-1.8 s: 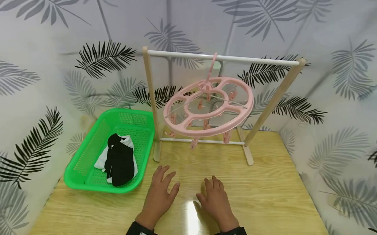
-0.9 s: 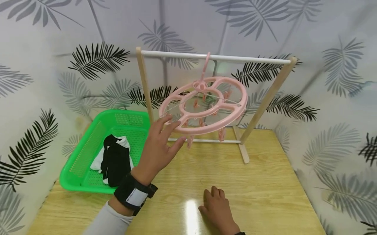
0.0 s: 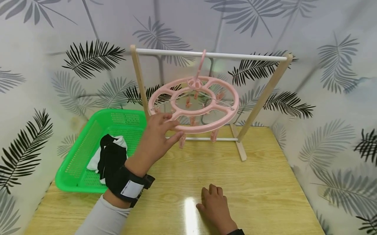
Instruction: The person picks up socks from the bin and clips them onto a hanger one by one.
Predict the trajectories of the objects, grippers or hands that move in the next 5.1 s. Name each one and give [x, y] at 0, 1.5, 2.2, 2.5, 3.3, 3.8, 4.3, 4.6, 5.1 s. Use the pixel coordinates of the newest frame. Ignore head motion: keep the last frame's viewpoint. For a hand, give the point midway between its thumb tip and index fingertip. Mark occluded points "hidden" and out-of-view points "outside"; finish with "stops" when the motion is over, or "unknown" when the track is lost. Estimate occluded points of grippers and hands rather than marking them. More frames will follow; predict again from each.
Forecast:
plain black sock: [114, 159] [114, 159] [114, 159] [114, 159] [114, 159] [114, 159] [116, 166] stops
left hand: [183, 129] [181, 129] [182, 129] [181, 130] [171, 128] [135, 129] [122, 143] [121, 145] [119, 143]
right hand: [200, 192] [185, 136] [181, 134] [182, 132] [185, 138] [187, 139] stops

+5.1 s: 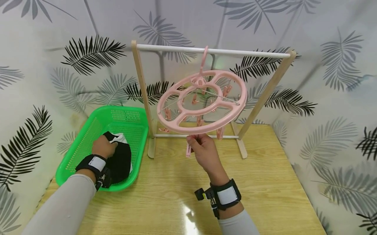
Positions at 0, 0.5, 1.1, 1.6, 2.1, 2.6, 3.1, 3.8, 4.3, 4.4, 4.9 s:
plain black sock: [120, 163] [121, 161] [127, 154] [154, 147] [176, 171] [188, 172] [188, 169] [186, 168] [187, 166] [186, 165] [186, 161]
left hand: [119, 140] [124, 140] [135, 130] [155, 137] [174, 154] [183, 156] [183, 151] [184, 152] [183, 150] [182, 149] [176, 144]

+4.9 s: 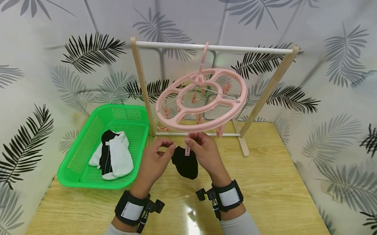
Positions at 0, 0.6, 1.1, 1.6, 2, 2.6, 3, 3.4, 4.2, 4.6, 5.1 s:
left hand: [177, 142] [182, 127] [182, 127] [181, 125] [178, 123] [173, 122] [170, 121] [167, 121] stops
right hand: [188, 137] [187, 137] [188, 136] [187, 136] [189, 139] [207, 139] [213, 133] [203, 130] [200, 135] stops

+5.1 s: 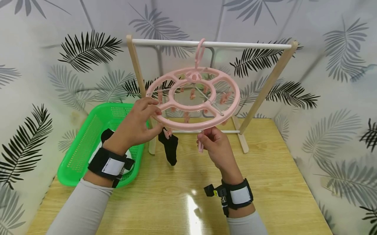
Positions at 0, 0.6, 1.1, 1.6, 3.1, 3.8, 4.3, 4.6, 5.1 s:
pink round clip hanger: [193, 97] [202, 95] stops
white sock: [128, 155] [128, 155] [128, 155] [122, 154] [136, 136] [183, 172] [189, 167] stops
left hand: [164, 120] [137, 119] [118, 133] [121, 137] [141, 128] [184, 158] [190, 153] [189, 150] [190, 148]

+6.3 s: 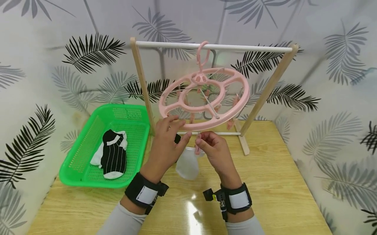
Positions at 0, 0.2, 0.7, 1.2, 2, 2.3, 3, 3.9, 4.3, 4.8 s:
pink round clip hanger: [203, 97] [205, 97] [203, 98] [198, 97] [196, 97] [196, 97] [195, 98] [197, 99] [197, 98] [195, 97]
left hand: [189, 127] [190, 127] [189, 127] [188, 126] [183, 124] [181, 124] [175, 121] [172, 119] stops
right hand: [196, 138] [196, 138] [196, 139] [195, 138] [197, 137] [201, 140] [218, 128] [208, 130] stops

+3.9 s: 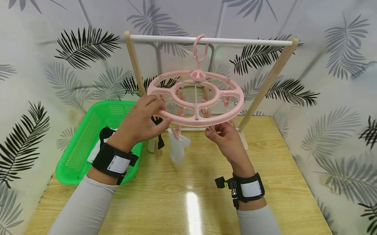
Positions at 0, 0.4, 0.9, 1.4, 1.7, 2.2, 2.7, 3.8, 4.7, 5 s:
black sock with white stripes: [105, 136] [105, 136] [105, 136] [105, 136] [105, 136] hidden hidden [126, 141] [151, 150] [167, 161]
left hand: [170, 116] [170, 117] [169, 116] [146, 110] [124, 124] unknown

